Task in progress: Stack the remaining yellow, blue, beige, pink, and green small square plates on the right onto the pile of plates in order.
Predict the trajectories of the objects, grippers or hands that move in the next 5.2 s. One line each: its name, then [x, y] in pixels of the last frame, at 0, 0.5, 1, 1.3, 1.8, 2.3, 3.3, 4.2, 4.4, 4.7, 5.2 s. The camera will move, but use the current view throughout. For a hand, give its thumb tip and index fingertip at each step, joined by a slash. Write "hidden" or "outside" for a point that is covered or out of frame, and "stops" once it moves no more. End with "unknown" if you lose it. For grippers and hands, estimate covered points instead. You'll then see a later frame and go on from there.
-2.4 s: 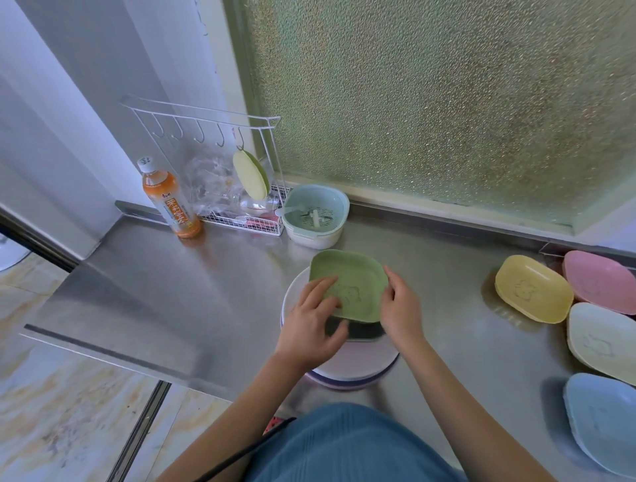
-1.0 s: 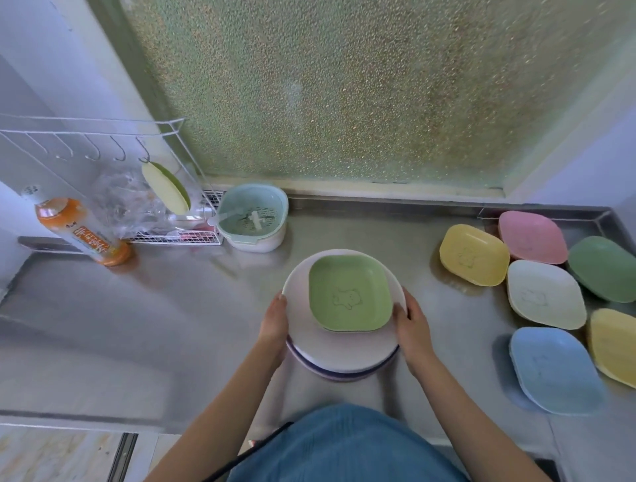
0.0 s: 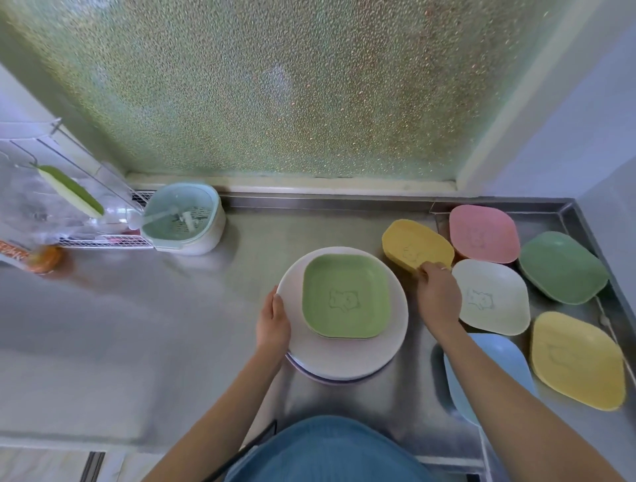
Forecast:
yellow square plate: [417, 247] [344, 294] [345, 297] [346, 299] [346, 299] [346, 299] hidden hidden hidden hidden hidden
blue square plate: [491, 376] [491, 376] [491, 376] [490, 377] [467, 364] [395, 296] [378, 299] [348, 317] hidden hidden hidden
beige square plate: [491, 296] [491, 296] [491, 296] [491, 296] [491, 296] [491, 296] [491, 296] [401, 280] [391, 290] [387, 297] [387, 303]
left hand: [276, 295]/[289, 287] [279, 282]/[285, 268] [302, 284]/[305, 259] [281, 300]/[275, 276] [287, 307]/[283, 278] [312, 299]/[309, 279] [335, 282]/[344, 256] [338, 276]/[349, 261] [331, 267]/[351, 265] [343, 271]/[346, 247] [338, 271]/[345, 255]
right hand: [426, 271]/[419, 276] [371, 332]/[364, 325] [385, 297]/[396, 272] [436, 363]/[457, 359] [438, 359]/[435, 364] [390, 337]/[378, 327] [438, 296]/[435, 282] [374, 316]/[363, 301] [359, 324]/[353, 310] [410, 280]/[422, 253] [413, 293]/[411, 258]

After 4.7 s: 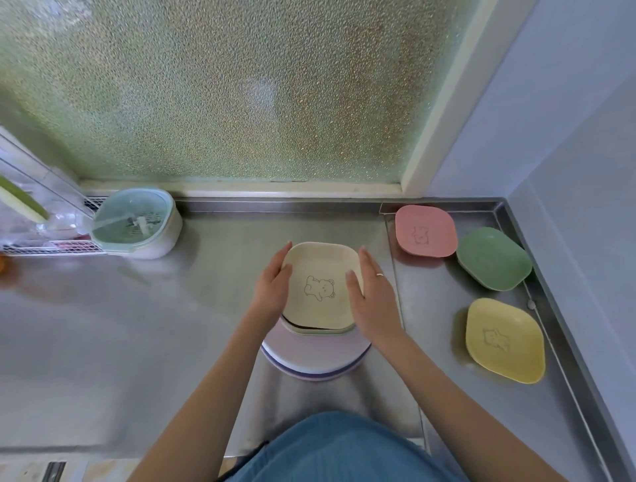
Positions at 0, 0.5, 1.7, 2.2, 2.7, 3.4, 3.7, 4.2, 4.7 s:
beige square plate: [321, 285] [318, 289] [339, 274] [339, 274] hidden hidden hidden hidden hidden
pink square plate: [426, 232] [426, 232] [414, 248] [382, 230] [355, 299] [368, 300] [381, 310] stops
yellow square plate: [505, 340] [505, 340] [505, 340] [505, 340] [505, 340] [505, 340] [509, 340] [446, 297] [365, 273]
left hand: [288, 266]/[293, 243] [284, 266]/[292, 251] [267, 280]/[276, 273] [288, 286]/[297, 278] [315, 258]/[318, 250] [316, 277]/[332, 252] [313, 277]/[330, 254] [314, 277]/[330, 254] [311, 247]/[339, 255]
right hand: [348, 271]/[360, 246] [354, 284]/[353, 252] [399, 276]/[396, 273] [401, 273]/[391, 271] [381, 326]/[369, 318] [385, 275]/[394, 252] [466, 322]/[504, 315] [448, 336]/[439, 324] [389, 316]/[378, 312]

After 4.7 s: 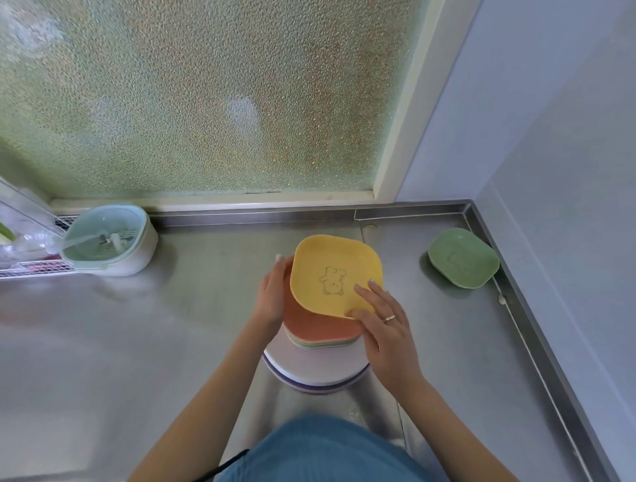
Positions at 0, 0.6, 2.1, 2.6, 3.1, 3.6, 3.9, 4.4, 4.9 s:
yellow square plate: [336, 276] [324, 299] [329, 301] hidden hidden hidden hidden hidden hidden
green square plate: [463, 257] [463, 257] [417, 251] [329, 298] [323, 300] [327, 301] [324, 301] [240, 269] [199, 235]
stack of round plates: [318, 330] [318, 330] [318, 330] [318, 330] [318, 330] [321, 326] [318, 323] [241, 292] [198, 261]
left hand: [282, 254]/[311, 260] [287, 269]/[283, 249] [288, 278]/[301, 257] [286, 277]/[299, 266] [287, 284]/[296, 259] [272, 317]/[270, 308] [266, 320]/[258, 307] [188, 288]/[187, 285] [148, 264]/[139, 252]
right hand: [360, 317]/[350, 314] [347, 285]/[344, 259] [402, 280]/[394, 271] [316, 338]/[301, 326] [342, 283]/[349, 256] [378, 313]/[377, 304] [377, 318]/[366, 306] [293, 282]/[298, 271] [246, 252]/[255, 242]

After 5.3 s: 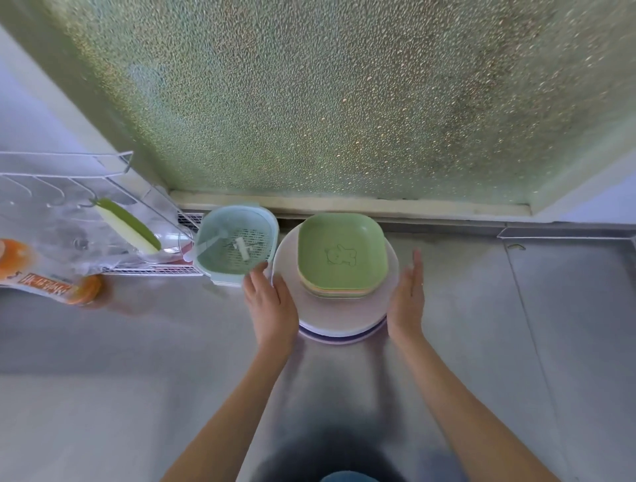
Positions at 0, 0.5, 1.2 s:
left hand: [275, 276]/[265, 261] [306, 250]/[318, 230] [298, 229]/[298, 218]
right hand: [407, 267]/[416, 250] [387, 228]/[374, 220] [384, 239]/[372, 236]

